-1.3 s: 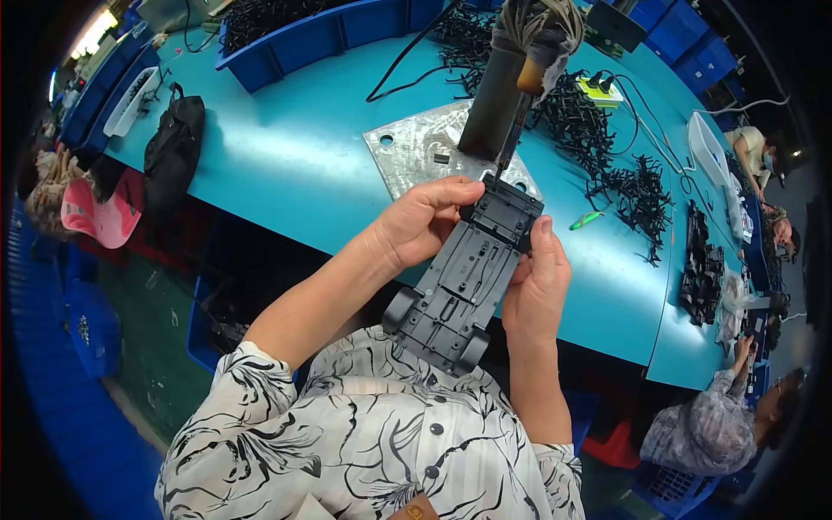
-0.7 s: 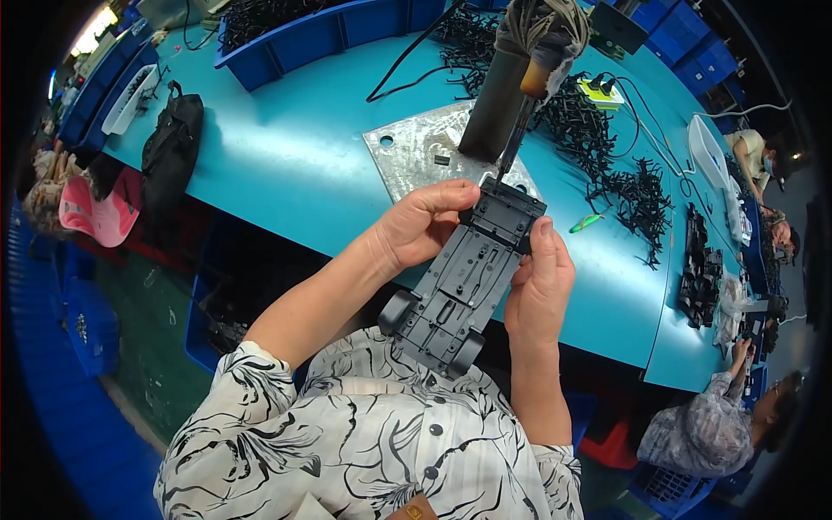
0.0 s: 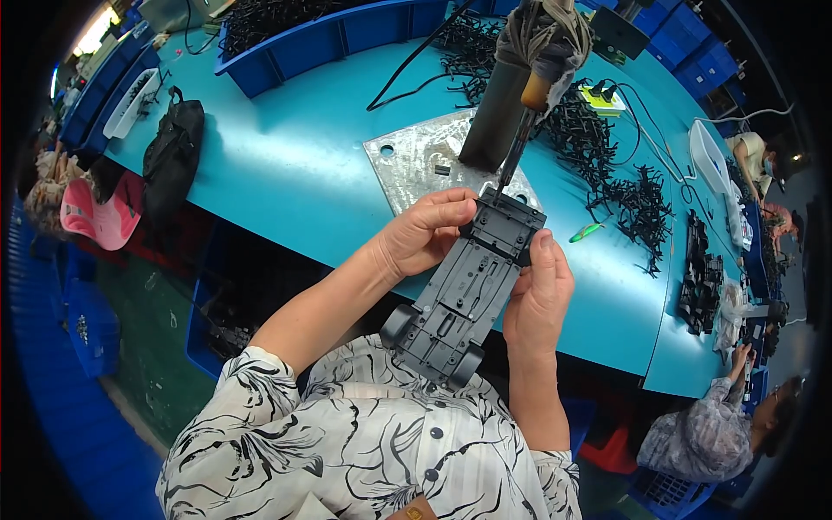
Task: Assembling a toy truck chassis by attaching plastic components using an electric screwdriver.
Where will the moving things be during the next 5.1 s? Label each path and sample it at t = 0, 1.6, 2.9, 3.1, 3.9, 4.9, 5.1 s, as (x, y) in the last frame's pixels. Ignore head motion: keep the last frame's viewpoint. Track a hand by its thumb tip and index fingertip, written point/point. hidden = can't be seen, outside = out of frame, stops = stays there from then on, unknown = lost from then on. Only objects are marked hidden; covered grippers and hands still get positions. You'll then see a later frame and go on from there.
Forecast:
black toy truck chassis: (467, 287) (480, 296) (447, 274) stops
left hand: (469, 197)/(483, 200) (487, 206)/(481, 210) (444, 200)/(446, 199) (444, 197)/(449, 196) (444, 192)/(452, 198) stops
right hand: (543, 231)/(528, 251) (551, 237)/(521, 227) (516, 224)/(496, 226) (516, 222)/(496, 224) (520, 217)/(500, 228) stops

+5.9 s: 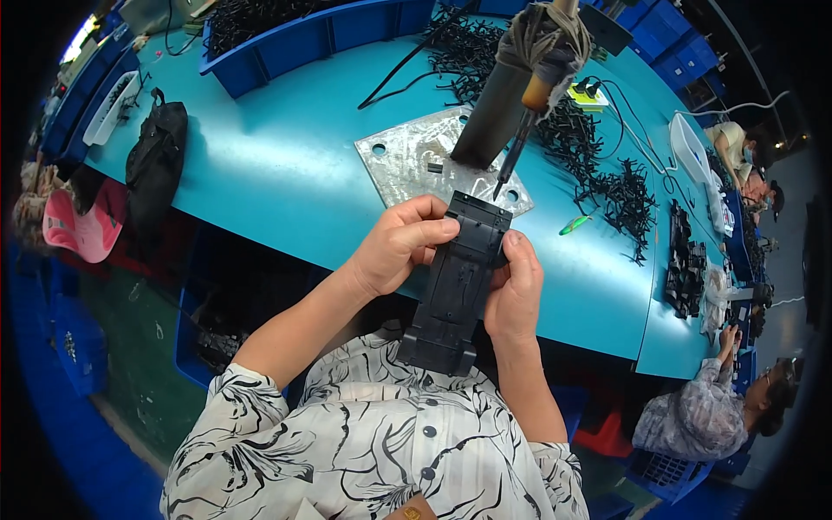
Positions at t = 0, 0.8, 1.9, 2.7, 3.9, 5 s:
black toy truck chassis: (456, 283) (432, 309) (246, 166) (265, 164) stops
black toy truck chassis: hidden hidden hidden (715, 264) (513, 272) (516, 277)
small black plastic linkage piece: hidden hidden hidden hidden (618, 253) (583, 282)
left hand: (454, 221)/(455, 223) (440, 243)/(423, 254) (240, 121)/(232, 117) (404, 262)/(412, 257) (484, 292)/(491, 278) (493, 286)/(503, 282)
right hand: (513, 236)/(497, 235) (475, 257)/(474, 283) (644, 260)/(660, 258) (713, 291)/(717, 285) (623, 256)/(630, 253) (591, 304)/(594, 300)

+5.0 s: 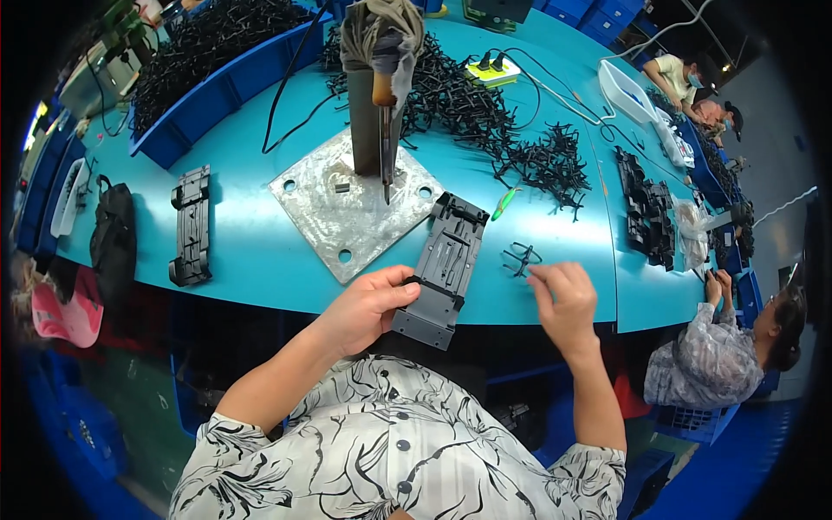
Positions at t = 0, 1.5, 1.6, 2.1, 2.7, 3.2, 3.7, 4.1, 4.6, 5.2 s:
black toy truck chassis: (442, 270) (470, 265) (474, 267) (475, 254) (481, 266) (507, 270) (494, 269) (489, 270) (487, 264) (483, 273)
small black plastic linkage piece: (523, 256) (451, 312) (458, 318) (463, 318) hidden hidden hidden hidden hidden hidden
left hand: (417, 286)/(432, 280) (450, 297)/(456, 301) (451, 294)/(457, 298) (448, 298)/(452, 298) (445, 300)/(450, 299) (447, 306)/(437, 277) (439, 302)/(428, 311) (434, 302)/(422, 312) (430, 305)/(418, 311) (442, 295)/(429, 298)
right hand: (538, 277)/(540, 272) (460, 325)/(459, 313) (467, 324)/(476, 313) (478, 313)/(476, 314) (475, 311)/(482, 301) (481, 303)/(487, 289) (465, 304)/(472, 292) (460, 305)/(468, 293) (456, 305)/(464, 293) (478, 299)/(470, 287)

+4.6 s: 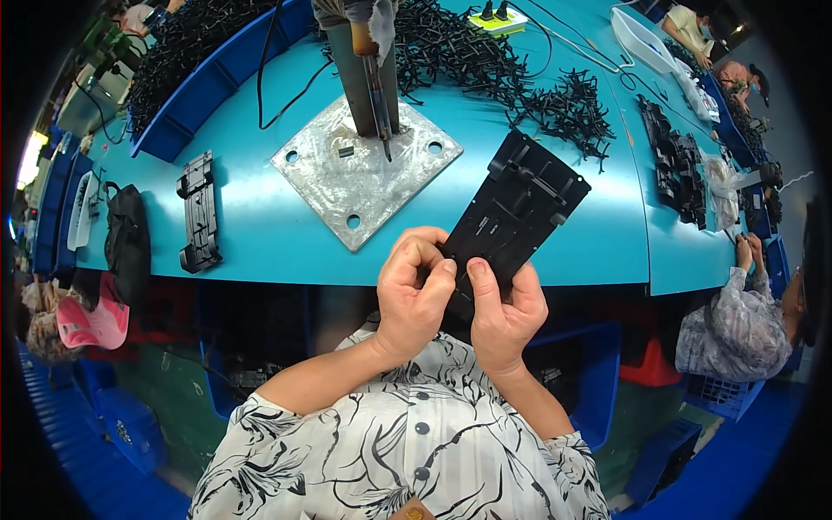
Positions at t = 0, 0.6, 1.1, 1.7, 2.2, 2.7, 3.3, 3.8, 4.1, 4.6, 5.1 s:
black toy truck chassis: (508, 221) (504, 231) (509, 223) (473, 226) (443, 214) (433, 196) (432, 175) (429, 173) stops
left hand: (449, 268)/(436, 276) (461, 257)/(447, 261) (482, 312)/(478, 262) (406, 232)/(437, 231) (377, 215)/(407, 220) (365, 183)/(395, 194) (354, 155)/(394, 164) (350, 150)/(390, 156) stops
right hand: (476, 267)/(484, 254) (500, 260)/(491, 247) (504, 253)/(491, 262) (485, 247)/(480, 241) (458, 233)/(452, 231) (447, 214)/(432, 209) (447, 194)/(430, 181) (443, 188)/(427, 179) (444, 187)/(425, 179) (442, 186)/(424, 182) (434, 186)/(421, 183)

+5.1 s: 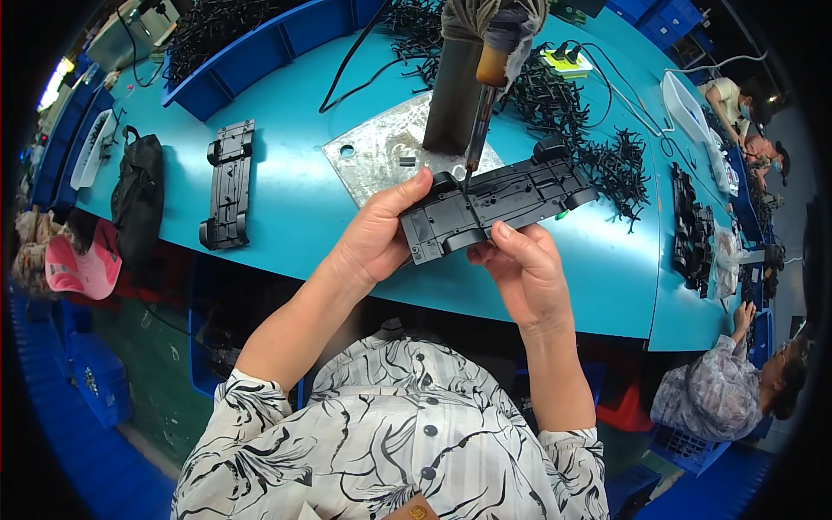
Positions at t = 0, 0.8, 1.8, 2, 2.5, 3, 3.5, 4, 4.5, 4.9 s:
black toy truck chassis: (495, 203) (490, 205) (481, 194) (480, 194) (481, 195) (478, 193) (478, 193) (478, 193) (476, 193) (473, 186)
left hand: (423, 165)/(456, 177) (419, 167)/(448, 186) (409, 156)/(439, 166) (409, 156)/(439, 166) (410, 155)/(443, 167) (411, 154)/(443, 166) (410, 153)/(447, 165) (410, 152)/(446, 165) (408, 155)/(437, 167) (404, 149)/(437, 166)
right hand: (502, 225)/(487, 217) (498, 227)/(483, 223) (489, 212)/(481, 216) (490, 212)/(480, 214) (489, 213)/(478, 213) (488, 211)/(478, 214) (487, 210)/(475, 210) (488, 211)/(475, 211) (485, 212)/(472, 219) (490, 201)/(471, 206)

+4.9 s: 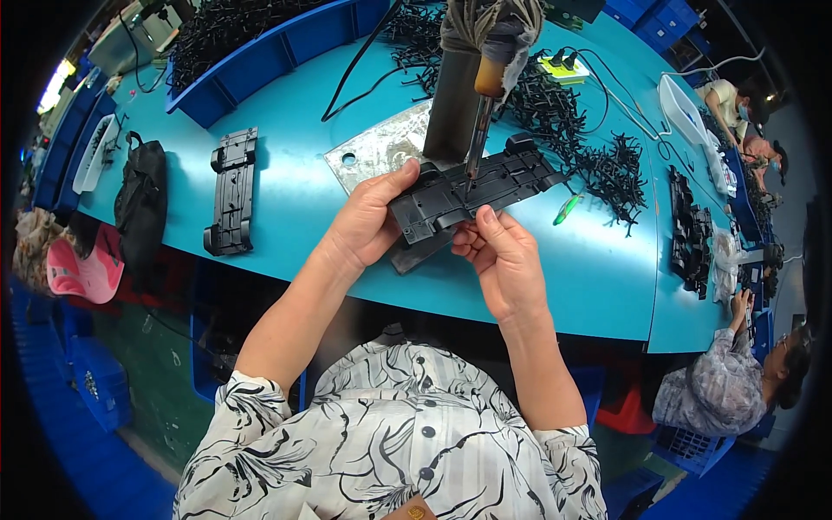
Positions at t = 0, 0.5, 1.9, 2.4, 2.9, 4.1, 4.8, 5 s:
black toy truck chassis: (473, 192) (474, 188) (473, 186) (473, 186) (473, 184) (529, 279) (504, 291) (498, 313)
left hand: (406, 157)/(438, 173) (404, 152)/(437, 170) (403, 152)/(437, 170) (404, 151)/(441, 171) (406, 151)/(440, 169) (494, 235)/(501, 215) (527, 262)/(533, 238) (517, 278)/(524, 263)
right hand: (489, 207)/(471, 212) (488, 200)/(471, 207) (486, 198)/(470, 210) (486, 199)/(470, 211) (486, 197)/(470, 209) (543, 291)/(544, 266) (566, 266)/(569, 257) (561, 269)/(556, 263)

